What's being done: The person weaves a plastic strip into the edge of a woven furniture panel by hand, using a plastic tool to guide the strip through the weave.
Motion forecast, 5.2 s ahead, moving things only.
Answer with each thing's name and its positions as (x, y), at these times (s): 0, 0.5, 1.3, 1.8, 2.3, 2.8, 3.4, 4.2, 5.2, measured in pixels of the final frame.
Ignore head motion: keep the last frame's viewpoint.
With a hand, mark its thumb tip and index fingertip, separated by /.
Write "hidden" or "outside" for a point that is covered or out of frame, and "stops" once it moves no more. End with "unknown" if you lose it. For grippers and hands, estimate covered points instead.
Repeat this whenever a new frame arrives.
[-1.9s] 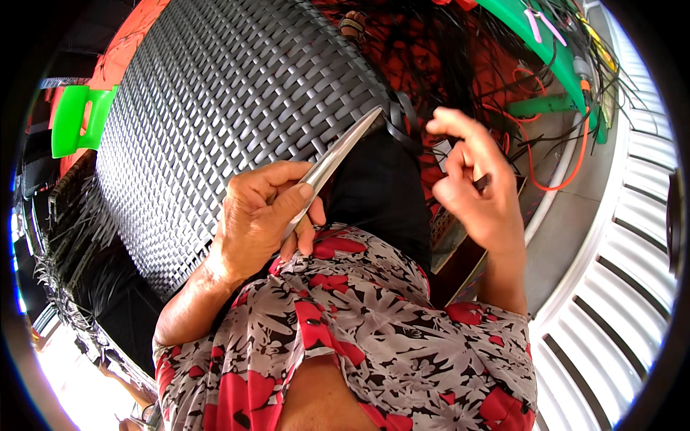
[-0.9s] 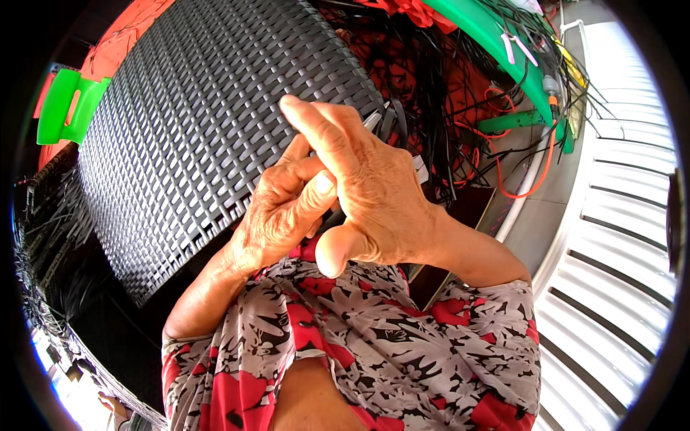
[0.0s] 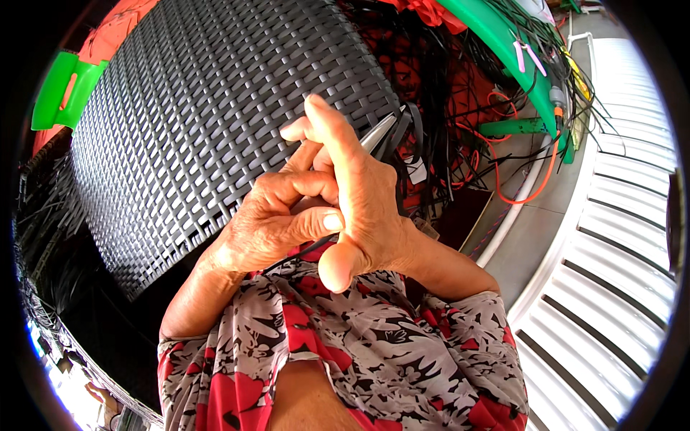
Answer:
silver pointed weaving tool: (369, 141) (362, 135) (335, 158) (338, 155) (342, 155) (343, 157) (342, 160) stops
long dark gray plastic strip: (313, 247) (294, 234) (351, 177) (362, 167) (366, 173) (374, 185) (386, 185) (381, 186) (380, 186)
left hand: (339, 225)/(347, 214) (330, 197)/(326, 195) (323, 182)/(320, 164) (322, 177)/(325, 159) (320, 177)/(340, 143) (318, 176)/(340, 144) (322, 173)/(344, 147) (324, 174)/(343, 147) (323, 176)/(337, 152)
right hand: (328, 315)/(319, 98) (355, 303)/(325, 90) (454, 127)/(446, 110) (430, 108)/(429, 106) (431, 105)/(435, 109) (430, 103)/(449, 98) (437, 95)/(448, 93) (426, 101)/(437, 107) (422, 115)/(434, 114)

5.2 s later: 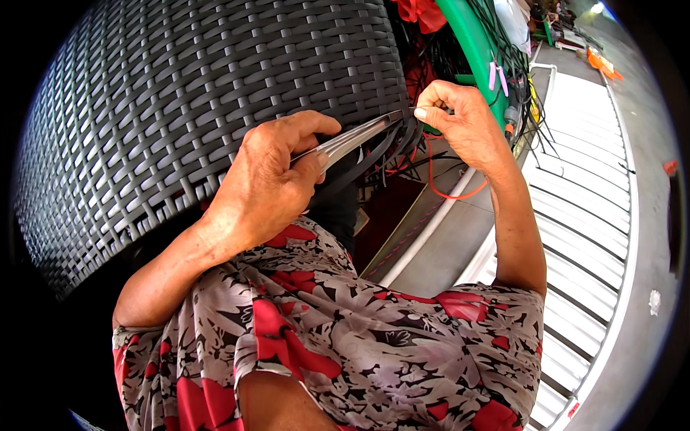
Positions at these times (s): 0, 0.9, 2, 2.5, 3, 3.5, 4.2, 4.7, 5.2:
silver pointed weaving tool: (339, 148) (315, 158) (293, 212) (327, 221) (275, 199) (436, 24) hidden hidden hidden
long dark gray plastic strip: (356, 172) (329, 169) (332, 189) (358, 190) (351, 178) (306, 173) (368, 152) (172, 106) (267, 176)
left hand: (318, 157)/(333, 133) (296, 170)/(305, 145) (268, 226)/(282, 209) (295, 235)/(314, 220) (251, 214)/(264, 199) (426, 19)/(423, 14) (290, 183)/(313, 150) unknown
right hand: (416, 113)/(427, 115) (390, 123)/(387, 110) (396, 138)/(406, 134) (397, 110)/(394, 99) (379, 114)/(385, 110) (363, 129)/(365, 123) (262, 273)/(259, 238) (401, 147)/(447, 121) (422, 128)/(397, 107)

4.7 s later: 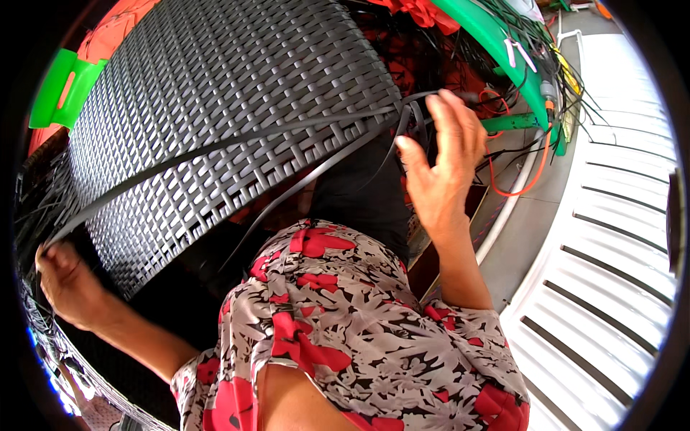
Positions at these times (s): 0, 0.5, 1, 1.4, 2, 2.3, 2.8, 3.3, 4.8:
long dark gray plastic strip: (221, 143) (293, 184) (374, 104) (376, 103) (369, 108) (349, 115) (296, 141) (302, 150) (428, 211)
left hand: (42, 266)/(45, 248) (43, 289)/(42, 287) (359, 130)/(359, 113) (354, 127)/(344, 119) (334, 125)/(328, 120) (305, 139)/(308, 135) (196, 203)/(191, 196) (199, 205)/(196, 207) (352, 227)/(352, 223)
right hand: (399, 137)/(429, 99) (422, 116)/(403, 105) (397, 99)/(384, 93) (410, 95)/(406, 86) (427, 110)/(425, 93) (433, 73)/(432, 63) (408, 106)/(396, 89) (432, 96)/(431, 91) (517, 155)/(503, 154)

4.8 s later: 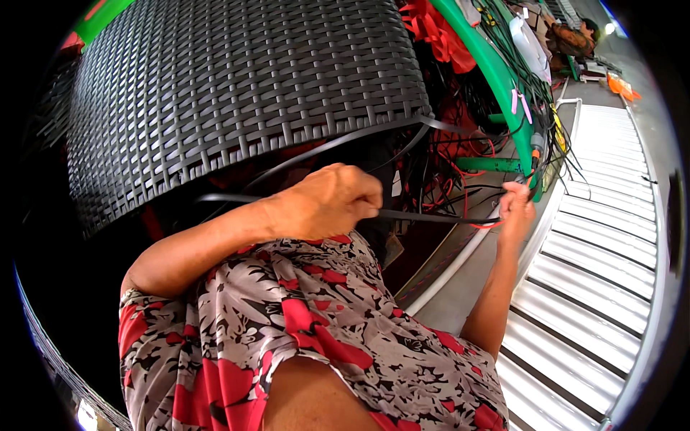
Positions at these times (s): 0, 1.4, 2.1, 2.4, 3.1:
long dark gray plastic strip: (431, 218) (327, 201) (343, 221) (348, 210) (369, 209)
left hand: (368, 213)/(367, 210) (297, 204)/(291, 203) (327, 227)/(333, 204) (314, 210)/(309, 204) (329, 213)/(324, 212)
right hand: (511, 187)/(497, 186) (358, 195)/(351, 180) (353, 240)/(355, 227) (370, 225)/(369, 209) (401, 206)/(400, 202)

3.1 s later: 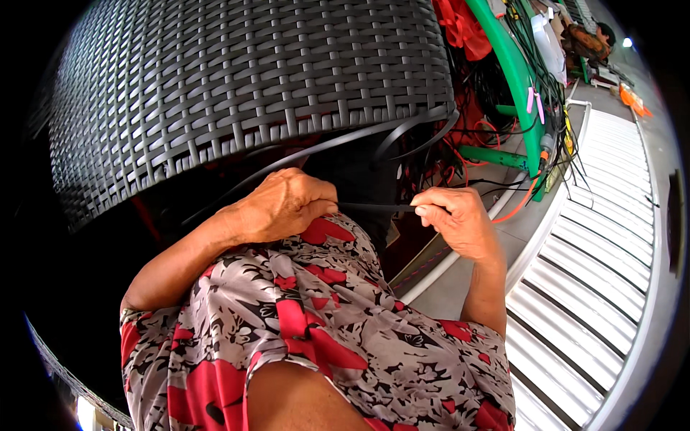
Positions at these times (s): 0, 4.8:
long dark gray plastic strip: (375, 207) (395, 150)
left hand: (331, 209)/(325, 207) (316, 69)/(370, 73)
right hand: (411, 207)/(409, 201) (399, 123)/(396, 117)

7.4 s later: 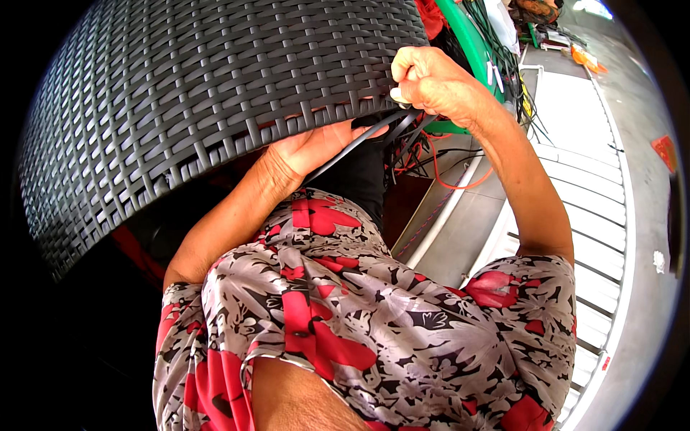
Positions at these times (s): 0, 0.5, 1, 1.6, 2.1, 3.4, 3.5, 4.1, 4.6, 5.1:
long dark gray plastic strip: (401, 126) (398, 127) (399, 125) (398, 126) (397, 128) (361, 111) (361, 113) (351, 107) stops
left hand: (313, 70)/(362, 63) (314, 63)/(359, 58) (313, 62)/(357, 58) (304, 60)/(355, 62) (308, 65)/(355, 65) (303, 73)/(338, 67) (303, 73)/(338, 68) (259, 81)/(315, 72) stops
right hand: (395, 96)/(398, 86) (389, 82)/(401, 75) (397, 87)/(388, 77) (395, 93)/(398, 86) (390, 94)/(391, 85) (372, 109)/(362, 102) (370, 109)/(363, 104) (356, 104)/(351, 98) (359, 107)/(358, 102) (355, 96)/(358, 96)

